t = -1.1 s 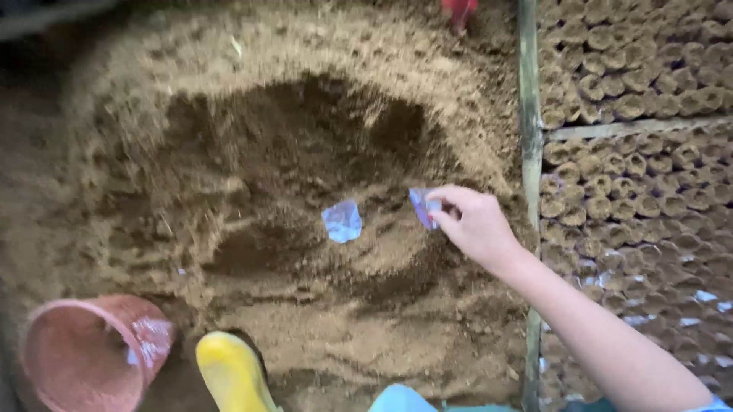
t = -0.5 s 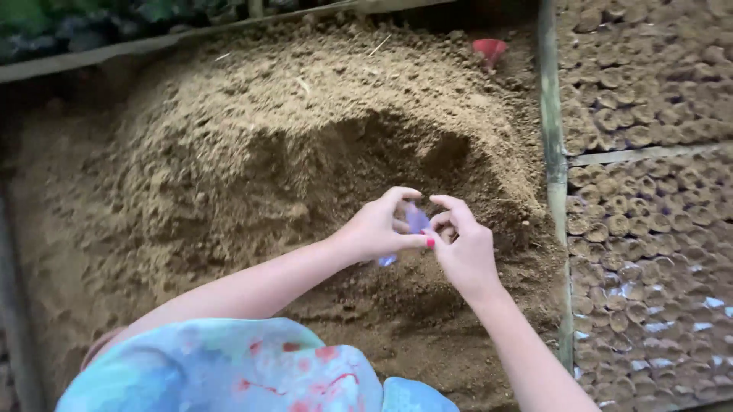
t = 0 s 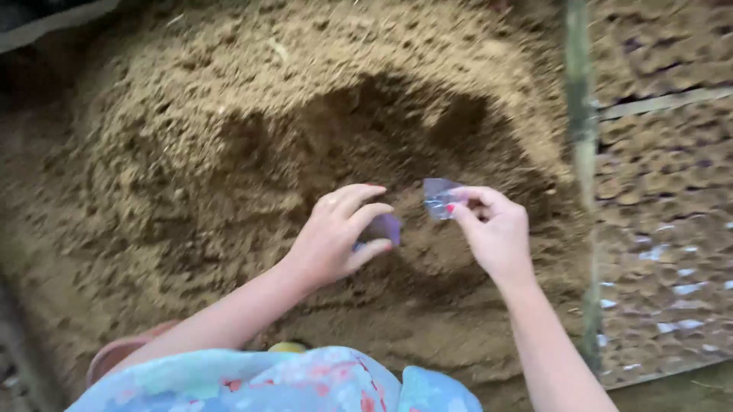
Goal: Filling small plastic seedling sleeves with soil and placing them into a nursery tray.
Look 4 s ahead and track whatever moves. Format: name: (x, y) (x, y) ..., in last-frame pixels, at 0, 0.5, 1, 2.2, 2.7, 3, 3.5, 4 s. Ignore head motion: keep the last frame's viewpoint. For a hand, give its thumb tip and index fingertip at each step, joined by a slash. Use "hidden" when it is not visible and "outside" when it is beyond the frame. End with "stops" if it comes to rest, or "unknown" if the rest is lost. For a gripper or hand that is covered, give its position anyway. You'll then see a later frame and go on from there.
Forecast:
clear plastic seedling sleeve: (440, 198) (431, 202) (437, 206) (392, 226) (366, 252) (380, 251) (363, 233) (357, 241)
bluish-purple plastic seedling sleeve: (383, 230) (369, 234) hidden (192, 317) stops
left hand: (387, 249)/(391, 209) (367, 221)/(363, 222) (368, 175)/(380, 158) (306, 277)/(292, 256) (363, 258)/(362, 220) (371, 248)/(373, 222) (364, 245)/(350, 234) (361, 259)/(348, 227)
right hand: (454, 210)/(454, 194) (443, 214)/(444, 200) (448, 214)/(446, 203) (406, 233)/(404, 224) (381, 251)/(376, 240) (389, 233)/(384, 219) (375, 234)/(376, 242) (359, 249)/(359, 250)

